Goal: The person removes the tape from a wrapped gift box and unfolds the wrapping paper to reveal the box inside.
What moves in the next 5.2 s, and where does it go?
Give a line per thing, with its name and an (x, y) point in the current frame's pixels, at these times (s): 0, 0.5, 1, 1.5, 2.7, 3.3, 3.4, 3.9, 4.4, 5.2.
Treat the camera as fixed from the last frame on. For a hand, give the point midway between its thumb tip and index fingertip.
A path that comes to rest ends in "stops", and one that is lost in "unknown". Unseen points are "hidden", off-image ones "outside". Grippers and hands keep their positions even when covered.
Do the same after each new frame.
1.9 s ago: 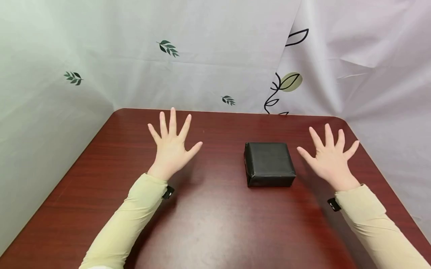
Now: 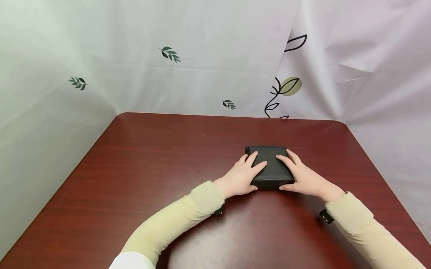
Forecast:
black wrapped gift box: (269, 167) (269, 165) (272, 156) (273, 146) (270, 146) (267, 152) (268, 154) (268, 158) stops
left hand: (260, 177) (261, 176) (259, 170) (257, 165) (243, 128) (245, 143) (245, 145) (246, 150) (246, 150) (243, 144)
right hand: (277, 173) (276, 171) (281, 162) (285, 154) (289, 143) (282, 146) (282, 147) (284, 152) (282, 151) (290, 145)

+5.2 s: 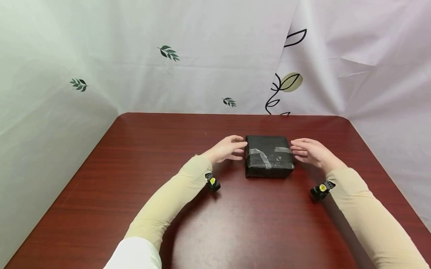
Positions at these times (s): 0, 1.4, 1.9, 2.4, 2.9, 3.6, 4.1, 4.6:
left hand: (244, 142) (266, 163) unknown
right hand: (291, 142) (275, 149) (275, 153) (276, 153) (274, 153) (278, 151) (283, 151) (285, 148)

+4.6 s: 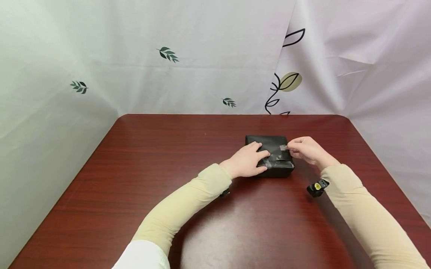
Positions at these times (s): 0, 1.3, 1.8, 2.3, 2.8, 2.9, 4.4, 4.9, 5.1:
left hand: (266, 162) (283, 164) (283, 165) (287, 167) (290, 170) stops
right hand: (285, 148) (292, 152) (296, 150) (299, 148) (297, 147) (297, 148) (292, 149) (301, 150) (306, 150)

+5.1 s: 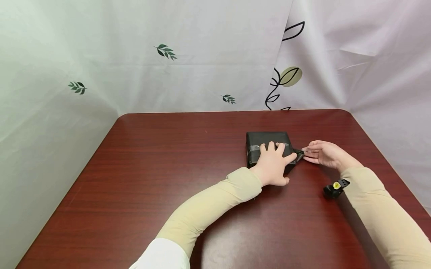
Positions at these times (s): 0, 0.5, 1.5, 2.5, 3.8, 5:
left hand: (293, 168) (295, 168) (284, 153) (253, 147) (251, 162) (269, 147)

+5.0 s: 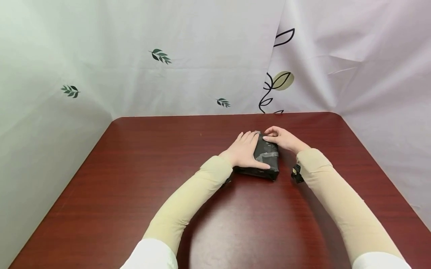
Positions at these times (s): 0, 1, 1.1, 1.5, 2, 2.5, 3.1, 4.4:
right hand: (262, 136) (268, 146) (267, 150) (262, 155) (261, 157) (261, 157) (263, 156) (279, 145)

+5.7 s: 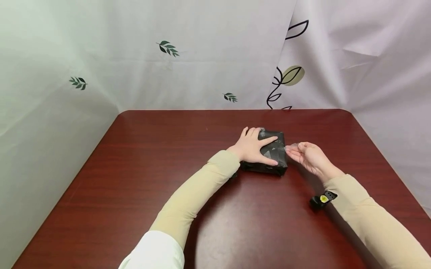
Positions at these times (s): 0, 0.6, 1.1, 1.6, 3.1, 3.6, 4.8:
black wrapped gift box: (264, 152) (264, 152) (265, 152) (265, 153) (261, 153) (262, 149) (258, 143)
right hand: (293, 142) (295, 144) (295, 151) (301, 144) (284, 153) (280, 142) (274, 132)

